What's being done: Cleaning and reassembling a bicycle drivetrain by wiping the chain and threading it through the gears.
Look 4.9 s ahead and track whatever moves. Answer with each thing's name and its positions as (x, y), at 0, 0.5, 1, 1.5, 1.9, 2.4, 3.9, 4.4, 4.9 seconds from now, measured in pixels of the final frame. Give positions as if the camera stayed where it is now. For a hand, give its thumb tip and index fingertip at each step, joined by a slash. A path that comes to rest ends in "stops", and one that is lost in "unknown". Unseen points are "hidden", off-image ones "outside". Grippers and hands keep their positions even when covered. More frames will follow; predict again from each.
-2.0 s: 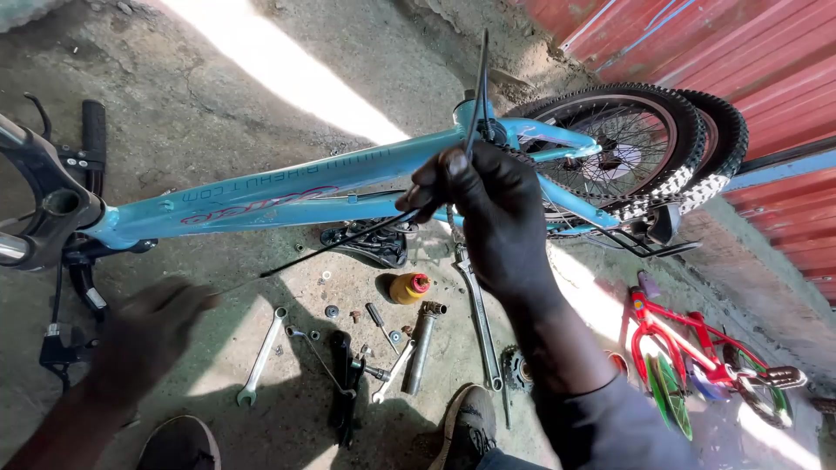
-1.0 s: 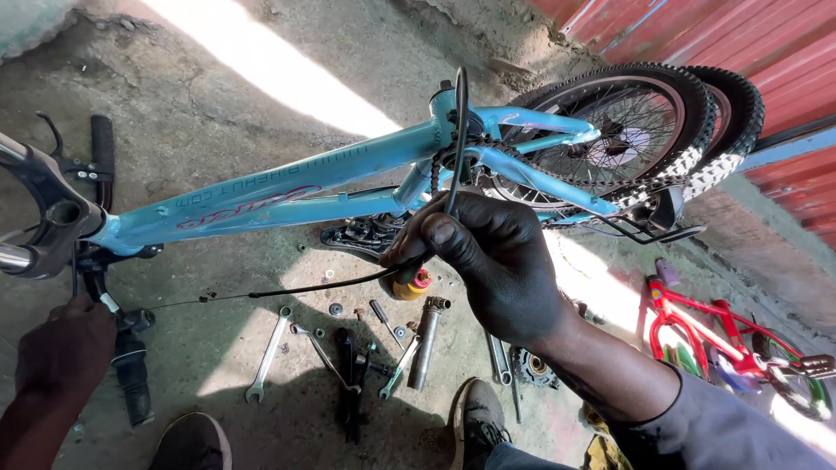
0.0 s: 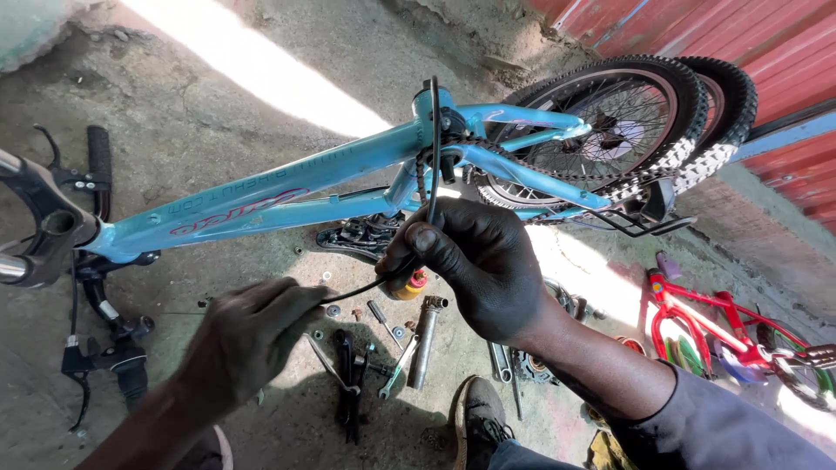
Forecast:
black cable with housing: (408, 264) (396, 265) hidden hidden hidden hidden (374, 201) stops
left hand: (323, 313)/(326, 292) (226, 328)/(235, 299) (278, 345)/(281, 292) (365, 315)/(354, 251) (341, 235)/(306, 160) (380, 253)/(356, 157) (364, 242)/(325, 235) (360, 231)/(348, 155) (783, 402)/(777, 351)
right hand: (415, 235)/(395, 262) (415, 238)/(397, 257) (454, 342)/(432, 313) (655, 276)/(626, 245) (558, 327)/(537, 301) (543, 320)/(521, 286) (537, 300)/(534, 282) (592, 302)/(580, 258) outside

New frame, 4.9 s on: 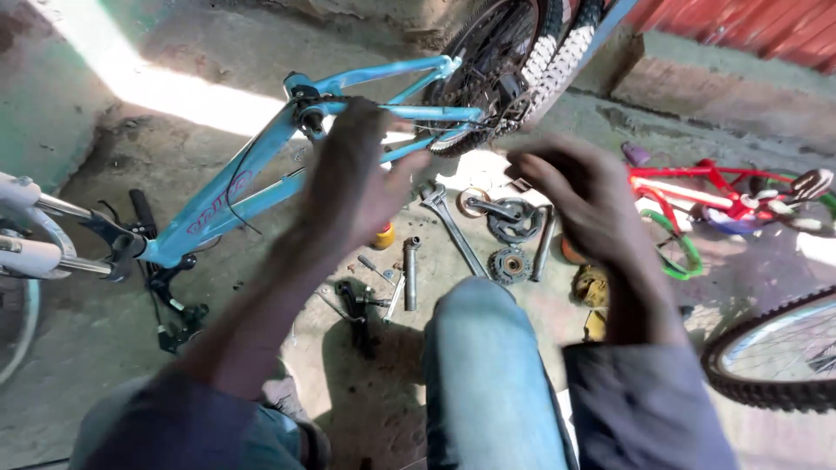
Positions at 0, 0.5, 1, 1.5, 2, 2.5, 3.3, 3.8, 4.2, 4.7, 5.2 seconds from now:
splined metal socket tool: hidden hidden hidden (247, 96) (257, 119) (288, 95) (222, 128) (100, 108) (45, 109) (54, 98) (173, 113)
dark metal crank arm lever: hidden hidden (607, 370) (311, 104) (323, 189) (332, 176) (250, 166) (181, 174) (141, 175) (149, 174) (221, 198)
silver combination wrench: (287, 317) (287, 317) (287, 317) (287, 317) (287, 317) (287, 317) (287, 317) (287, 317) (296, 318) (311, 321) (319, 353)
left hand: (422, 155)/(405, 130) (736, 384)/(728, 369) (675, 313)/(662, 289) (213, 151)/(205, 153) (277, 186)/(243, 149) (247, 172)/(245, 176) (228, 107)/(276, 135) (124, 108)/(154, 120) (72, 102)/(107, 119) (85, 102)/(114, 116) (210, 131)/(207, 145)
right hand: (519, 162)/(505, 153) (683, 419)/(680, 409) (604, 381)/(604, 389) (267, 57)/(293, 108) (272, 97)/(291, 151) (299, 78)/(309, 118) (248, 181)/(251, 169) (345, 289)/(352, 280) (273, 331)/(272, 313) (309, 353)/(303, 342) (385, 295)/(384, 300)

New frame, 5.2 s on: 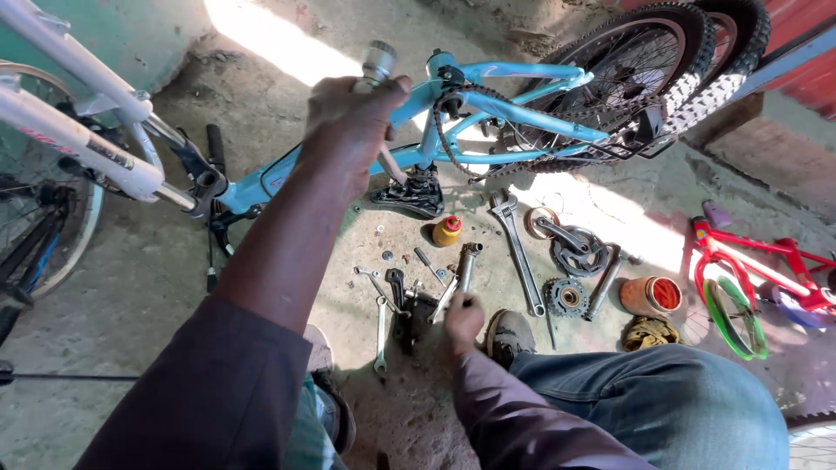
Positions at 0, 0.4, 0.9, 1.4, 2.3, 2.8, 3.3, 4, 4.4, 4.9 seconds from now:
splined metal socket tool: (378, 63) (431, 125) (406, 150) (405, 150) (418, 151) (402, 118) (450, 131) (447, 104) stops
dark metal crank arm lever: (389, 163) hidden hidden hidden hidden (408, 201) (517, 146) (506, 118) (508, 117) (502, 124)
black-handled pliers: (406, 320) (406, 320) (414, 300) (416, 302) stops
left hand: (406, 92)/(394, 105) (433, 154)/(418, 123) (397, 166)/(384, 164) (398, 167)/(385, 160) (414, 172)/(400, 168) (418, 136)/(397, 144) (467, 138)/(470, 154) (462, 112)/(469, 130) (463, 107)/(462, 125) (472, 103)/(451, 121)
right hand: (458, 294)/(454, 299) (428, 291)/(423, 294) (378, 304)/(379, 285) (376, 301)/(372, 285) (404, 323)/(398, 331) (472, 170)/(437, 198) (555, 108)/(571, 107) (549, 82)/(554, 86) (555, 68)/(559, 73) (523, 121)/(533, 100)

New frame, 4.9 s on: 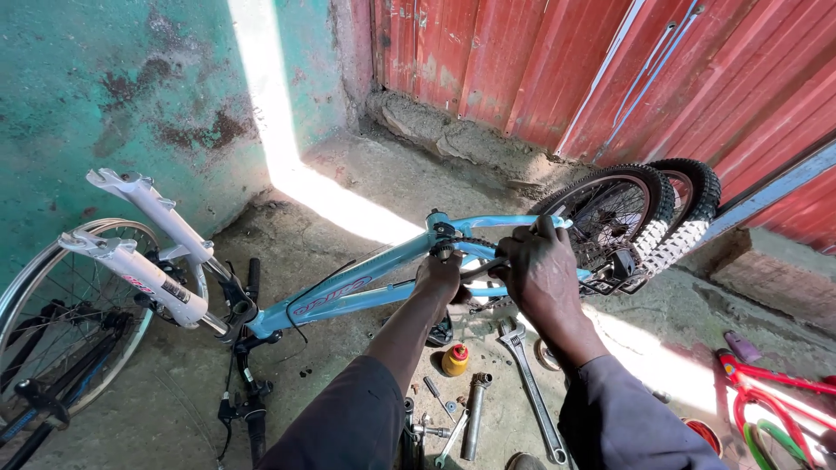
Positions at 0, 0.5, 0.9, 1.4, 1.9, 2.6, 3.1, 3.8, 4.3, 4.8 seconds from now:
light blue bicycle frame with white fork: (385, 264) (385, 264) (385, 264) (374, 272) (377, 267) (387, 261) (368, 261) stops
dark metal crank arm lever: (483, 270) (485, 275) (486, 277) (485, 278) (487, 275) (513, 273) (488, 291) (466, 289) stops
left hand: (460, 253)/(446, 264) (420, 235)/(409, 243) (425, 276)/(403, 267) (469, 296)/(436, 219) (465, 288)/(439, 209) (477, 285)/(437, 214) (460, 293)/(425, 212) (467, 293)/(421, 214) (468, 289)/(421, 212) (467, 285)/(423, 212)
right hand: (494, 271)/(501, 256) (501, 275)/(509, 267) (497, 281)/(508, 273) (499, 280)/(508, 271) (495, 281)/(505, 272) (654, 157)/(644, 155) (559, 241)/(541, 273) (470, 283)/(484, 294) (482, 281)/(489, 284) (484, 287)/(490, 283)

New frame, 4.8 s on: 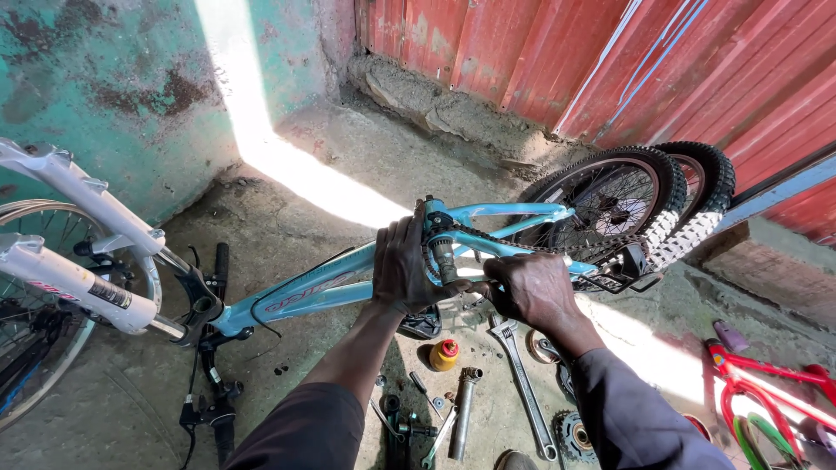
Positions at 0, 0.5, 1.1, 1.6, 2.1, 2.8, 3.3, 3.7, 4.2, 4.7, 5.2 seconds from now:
light blue bicycle frame with white fork: (359, 260) (360, 261) (359, 254) (349, 268) (375, 272) stops
splined metal socket tool: (444, 261) (442, 261) (444, 258) (439, 269) (435, 312) (439, 346) (444, 321) (423, 339) (426, 308) (418, 323) (385, 290)
dark metal crank arm lever: (475, 285) (506, 276) (491, 280) (457, 306) (470, 325) (463, 347) (436, 360) (408, 398) (428, 401) (444, 343) (438, 328)
left hand: (474, 287)/(423, 199) (475, 288)/(425, 201) (463, 278)/(424, 198) (463, 298)/(418, 206) (456, 311)/(406, 265) (436, 287)/(438, 308) (436, 273)/(442, 289) (409, 329)/(405, 353) (418, 316)/(424, 336) (396, 276)/(411, 300) (406, 294)/(400, 299)
right hand: (491, 286)/(498, 282) (590, 210)/(573, 194) (542, 246)/(520, 275) (465, 309)/(468, 292) (479, 327)/(479, 332) (461, 359)/(457, 321) (448, 316)/(451, 310) (440, 371)/(446, 356) (430, 330)/(439, 312) (420, 355)/(439, 316) (465, 329)/(466, 333)

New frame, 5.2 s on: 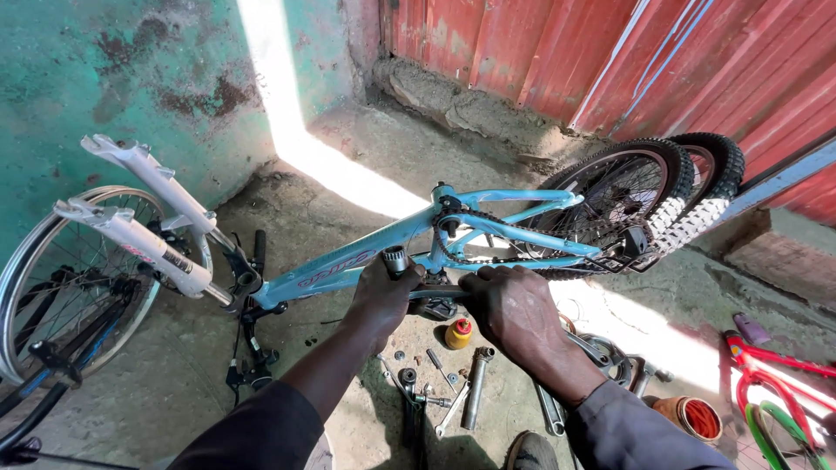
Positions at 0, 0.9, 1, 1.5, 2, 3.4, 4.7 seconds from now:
splined metal socket tool: (396, 262) (437, 270) (444, 261) (429, 241) (446, 231) hidden hidden
dark metal crank arm lever: (440, 294) (447, 309) (438, 308) (472, 337) (467, 349) hidden hidden
left hand: (414, 266)/(409, 271) (433, 247)/(439, 268) (430, 227)/(430, 263) (430, 236)/(425, 245) (448, 230)/(457, 239) (205, 220)/(142, 252) (210, 154)/(168, 154)
right hand: (463, 293)/(465, 298) (439, 317)/(440, 299) (442, 305)/(450, 311) (496, 331)/(511, 337) (483, 358)/(491, 353) (423, 443)/(422, 440) (531, 268)/(551, 272)

